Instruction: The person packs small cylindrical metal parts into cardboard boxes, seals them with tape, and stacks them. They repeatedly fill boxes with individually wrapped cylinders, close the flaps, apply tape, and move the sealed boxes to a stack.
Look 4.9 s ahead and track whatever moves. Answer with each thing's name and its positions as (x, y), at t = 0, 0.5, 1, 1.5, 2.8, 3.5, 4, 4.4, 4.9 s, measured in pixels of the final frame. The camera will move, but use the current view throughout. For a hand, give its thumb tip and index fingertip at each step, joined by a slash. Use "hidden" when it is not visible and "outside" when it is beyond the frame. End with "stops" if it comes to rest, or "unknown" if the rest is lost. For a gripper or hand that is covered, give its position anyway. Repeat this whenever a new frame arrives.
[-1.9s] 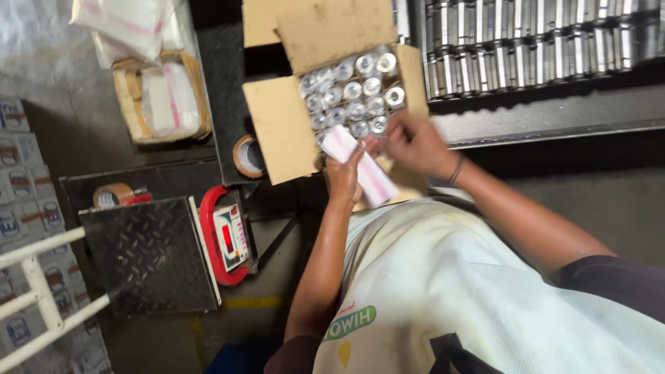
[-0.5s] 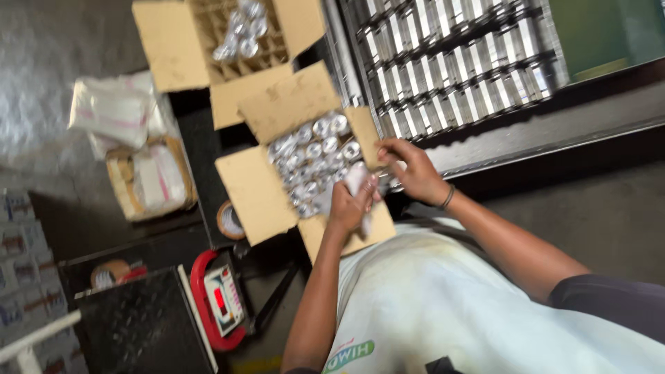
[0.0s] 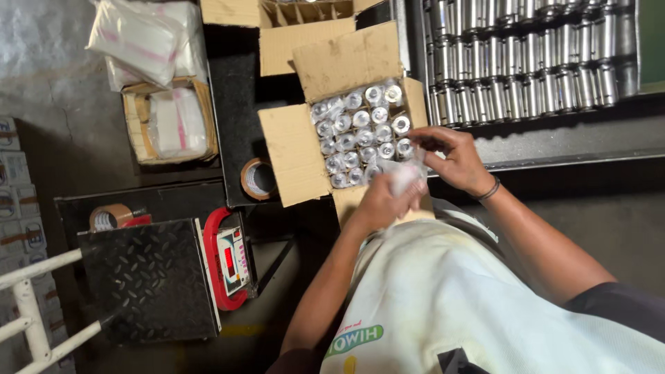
cardboard box with dividers: (359, 133) (359, 133) (359, 133) (354, 133) (351, 172) (347, 172) stops
brown tape roll: (258, 179) (258, 179) (258, 179) (258, 179) (258, 179) (356, 167) (352, 169) (366, 171) (347, 175)
bundle of pink-striped plastic bags: (403, 182) (337, 213) (336, 224) (342, 220) (338, 200) (343, 203) stops
clear plastic bag: (400, 169) (397, 111) (405, 110) (402, 105) hidden hidden hidden hidden hidden
shiny metal cylinder: (414, 161) (399, 111) (405, 110) (402, 105) hidden hidden hidden hidden hidden
left hand: (416, 184)/(414, 187) (342, 184)/(346, 191) (348, 221)/(341, 213) (355, 163)/(355, 181) (359, 177)/(352, 153) (371, 184)/(362, 164) (373, 184)/(358, 167) (377, 191)/(354, 168) (374, 190)/(342, 194)
right hand: (417, 155)/(409, 137) (406, 119)/(403, 108) (384, 113)/(410, 108) (433, 154)/(414, 155) (358, 174)/(361, 133) (378, 180)/(380, 157) (353, 158)/(341, 148) (343, 135)/(342, 132) (293, 127)/(308, 115)

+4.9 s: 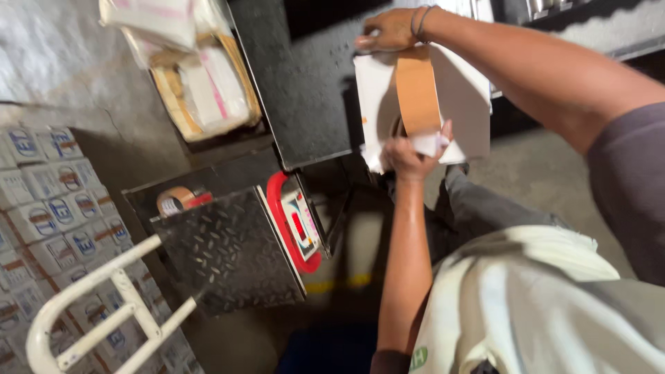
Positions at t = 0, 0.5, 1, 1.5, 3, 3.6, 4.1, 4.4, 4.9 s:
cardboard box with dividers: (424, 106) (419, 109) (437, 94) (455, 99) (257, 204) outside outside outside outside
brown tape roll: (418, 109) (361, 126) (312, 140) stops
bundle of pink-striped plastic bags: (410, 148) (369, 164) (334, 178) hidden hidden outside outside outside outside
left hand: (453, 121)/(413, 134) (411, 160)/(400, 170) (348, 160)/(327, 150) (418, 181)/(430, 178) (296, 221)/(293, 215) outside outside outside outside
right hand: (347, 62)/(359, 46) (362, 74)/(365, 58) (419, 56)/(409, 31) (454, 2)/(440, 23) (219, 185)/(229, 184) outside outside outside outside

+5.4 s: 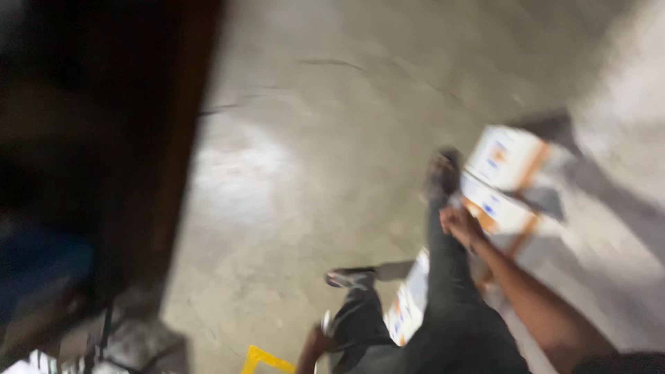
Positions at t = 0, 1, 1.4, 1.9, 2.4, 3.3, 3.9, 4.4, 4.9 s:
bundle of pink-striped plastic bags: (326, 324) outside outside outside outside outside outside outside outside
left hand: (340, 318)/(337, 302) outside outside outside outside outside outside outside outside
right hand: (428, 207)/(432, 208) (22, 353)/(38, 340) outside outside outside outside outside outside outside

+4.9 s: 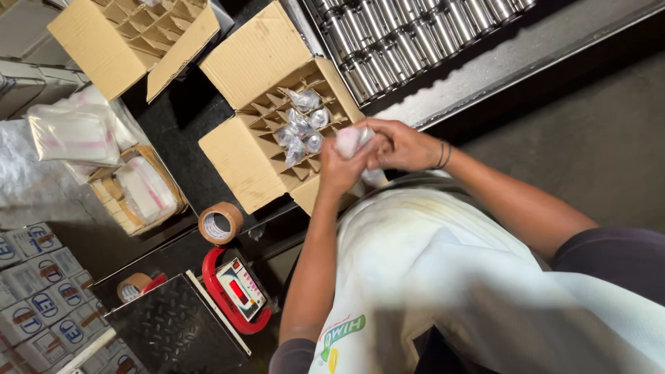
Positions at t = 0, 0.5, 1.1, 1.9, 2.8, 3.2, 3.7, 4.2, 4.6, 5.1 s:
bundle of pink-striped plastic bags: (355, 149) (329, 143) (333, 165) (314, 192) (309, 179) (290, 166) (307, 162) (314, 158) (320, 181) (309, 206)
clear plastic bag: (366, 143) (357, 130) (368, 151) (327, 158) hidden hidden hidden hidden hidden hidden
shiny metal cylinder: hidden hidden (370, 154) (329, 158) hidden hidden hidden hidden hidden hidden
clear plastic bag: hidden hidden hidden hidden (340, 152) (314, 153) (322, 137) (281, 154) (298, 154) (317, 156)
shiny metal cylinder: hidden hidden hidden hidden hidden hidden (354, 143) (330, 143) (330, 142) (327, 150)
left hand: (363, 141)/(359, 144) (341, 135)/(338, 133) (330, 145)/(333, 137) (328, 183)/(314, 166) (315, 152)/(318, 151) (310, 161)/(306, 163) (312, 153)/(312, 149) (321, 155)/(316, 147) (325, 178)/(320, 168) (291, 179)/(299, 183)
right hand: (377, 150)/(365, 122) outside (375, 148)/(363, 142) (338, 171)/(333, 146) (338, 141)/(342, 133) (363, 111)/(371, 87) (371, 143)/(373, 138) (340, 152)/(325, 132) (330, 144)/(328, 138) (322, 160)/(306, 147)

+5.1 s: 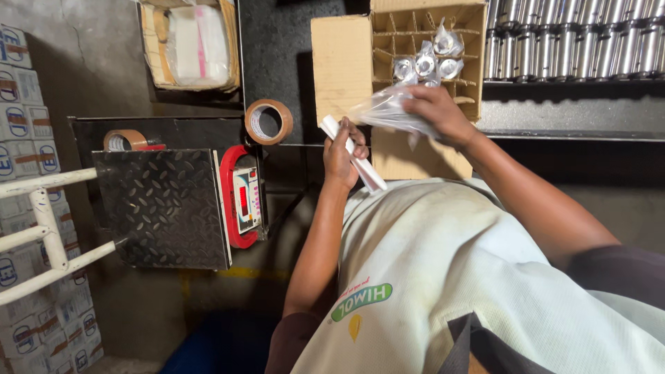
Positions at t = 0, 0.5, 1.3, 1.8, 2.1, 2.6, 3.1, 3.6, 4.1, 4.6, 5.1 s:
bundle of pink-striped plastic bags: (353, 156) (393, 143) (380, 108) (403, 104) (406, 101) (371, 145) (370, 141) (407, 103) (397, 98) (382, 120) (381, 144)
clear plastic bag: hidden (390, 104) (413, 99) (443, 92) (444, 85) (413, 51) (400, 47) stops
shiny metal cylinder: hidden hidden hidden hidden (487, 109) (434, 64) (400, 46) stops
clear plastic bag: hidden hidden hidden hidden hidden hidden hidden (422, 90) (439, 92) (423, 116) (425, 50)
shiny metal cylinder: hidden hidden hidden hidden hidden hidden hidden hidden (513, 63) (431, 120) (425, 49)
left hand: (350, 121)/(356, 129) (379, 114)/(385, 101) (401, 106)/(394, 106) (422, 98)/(410, 101) (426, 98)/(420, 99) (373, 108)/(378, 118) (377, 118)/(383, 112) (417, 105)/(409, 101) (413, 97)/(403, 103) (392, 95)/(399, 102) (385, 124)/(390, 118)
right hand: (398, 117)/(386, 96) (404, 109)/(411, 109) (461, 95)/(480, 68) (484, 73)/(519, 73) (493, 102)/(479, 111) (427, 66)/(434, 46) (382, 61)/(398, 57) (437, 122)/(436, 96) (510, 75)/(507, 90) (431, 99)/(425, 88) (411, 59)/(426, 47)

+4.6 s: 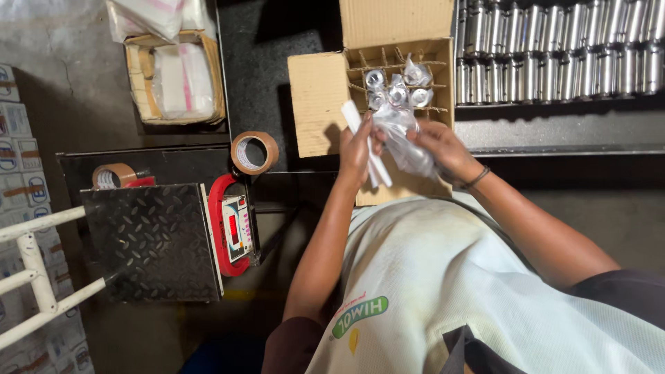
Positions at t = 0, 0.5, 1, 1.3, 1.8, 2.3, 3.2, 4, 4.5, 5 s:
bundle of pink-striped plastic bags: (366, 143) (365, 166) (376, 133) (359, 135) (378, 131) (345, 175) (381, 131) (395, 141) (352, 178) (378, 158)
clear plastic bag: (403, 140) (401, 78) stops
shiny metal cylinder: (410, 143) (401, 77) stops
clear plastic bag: hidden hidden (393, 142) (390, 121) (402, 103) (357, 113) hidden hidden hidden hidden
shiny metal cylinder: hidden hidden hidden hidden (424, 127) (363, 114) hidden hidden hidden hidden
clear plastic bag: hidden hidden hidden hidden hidden hidden (395, 135) (381, 110) (365, 111) hidden
shiny metal cylinder: hidden hidden hidden hidden hidden hidden hidden (404, 113) (362, 106) hidden
left hand: (373, 120)/(381, 126) (368, 147)/(373, 141) (395, 132)/(391, 138) (378, 133)/(366, 136) (397, 131)/(392, 125) (332, 143)/(341, 151) (394, 129)/(388, 125) (408, 134)/(408, 124) (344, 145)/(350, 149) (365, 129)/(365, 120)
right hand: (410, 122)/(404, 112) (389, 85)/(402, 73) (404, 146)/(405, 121) (435, 69)/(455, 56) (450, 127)/(441, 123) (368, 130)/(362, 119) (407, 145)/(407, 121) (431, 137)/(428, 129) (357, 113)/(355, 101) (392, 117)/(396, 118)

